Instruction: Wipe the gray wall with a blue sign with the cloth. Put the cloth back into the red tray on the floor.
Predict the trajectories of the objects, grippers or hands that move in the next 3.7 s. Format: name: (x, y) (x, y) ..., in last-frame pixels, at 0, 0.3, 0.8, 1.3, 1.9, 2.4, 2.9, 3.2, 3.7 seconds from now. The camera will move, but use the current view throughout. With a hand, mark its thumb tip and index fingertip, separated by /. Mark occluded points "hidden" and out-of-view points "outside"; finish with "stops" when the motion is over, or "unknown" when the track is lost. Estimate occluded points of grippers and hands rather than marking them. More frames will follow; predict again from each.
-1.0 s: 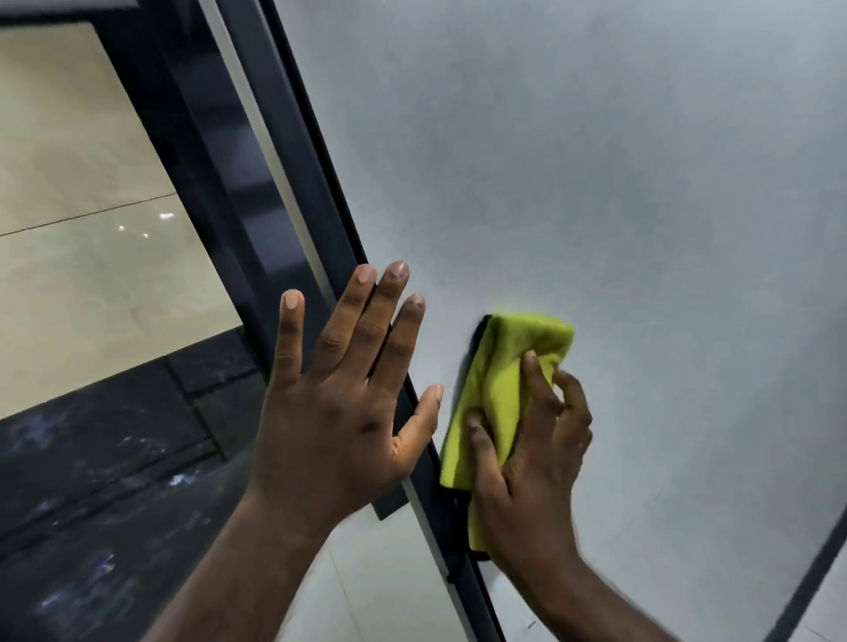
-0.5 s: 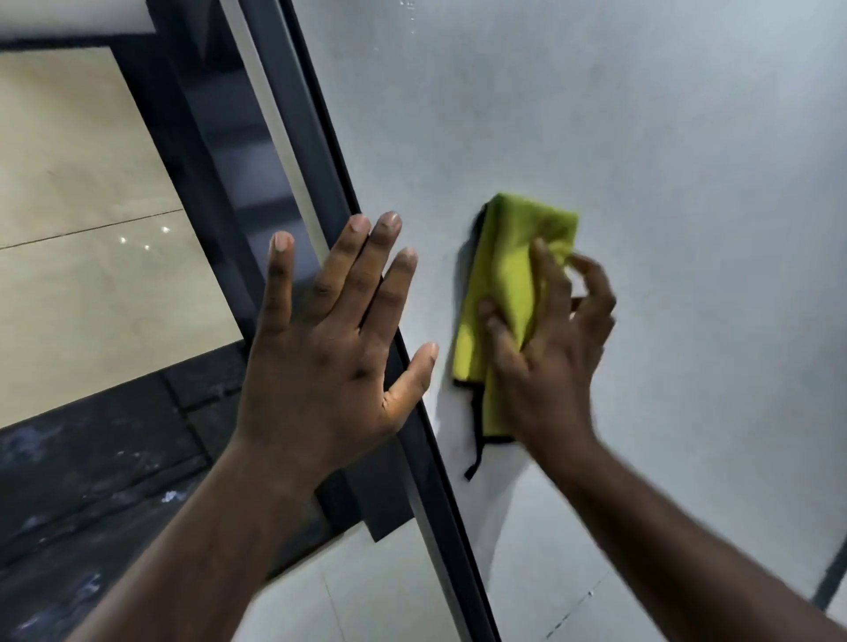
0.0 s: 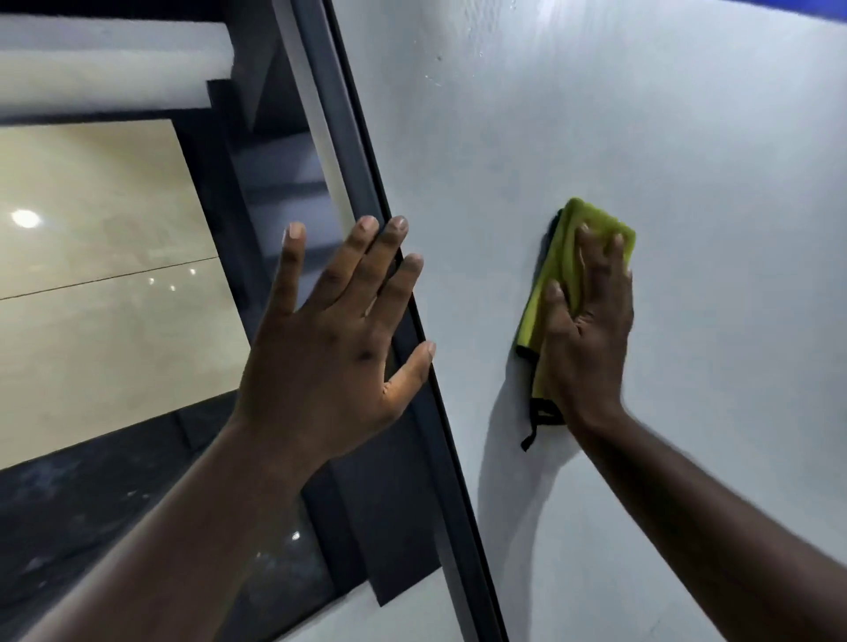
yellow-green cloth with black trim: (569, 304) (552, 230) (481, 164) outside (613, 217) (664, 496) hidden hidden hidden
left hand: (420, 333)/(396, 245) (397, 280)/(370, 182) (383, 233)/(355, 119) (400, 172)/(351, 39) (527, 258)/(507, 165) (633, 470)/(595, 395) unknown
right hand: (541, 302)/(577, 240) (535, 233)/(560, 158) (441, 145)/(445, 59) outside (594, 256)/(589, 194) (650, 499)/(658, 435) unknown

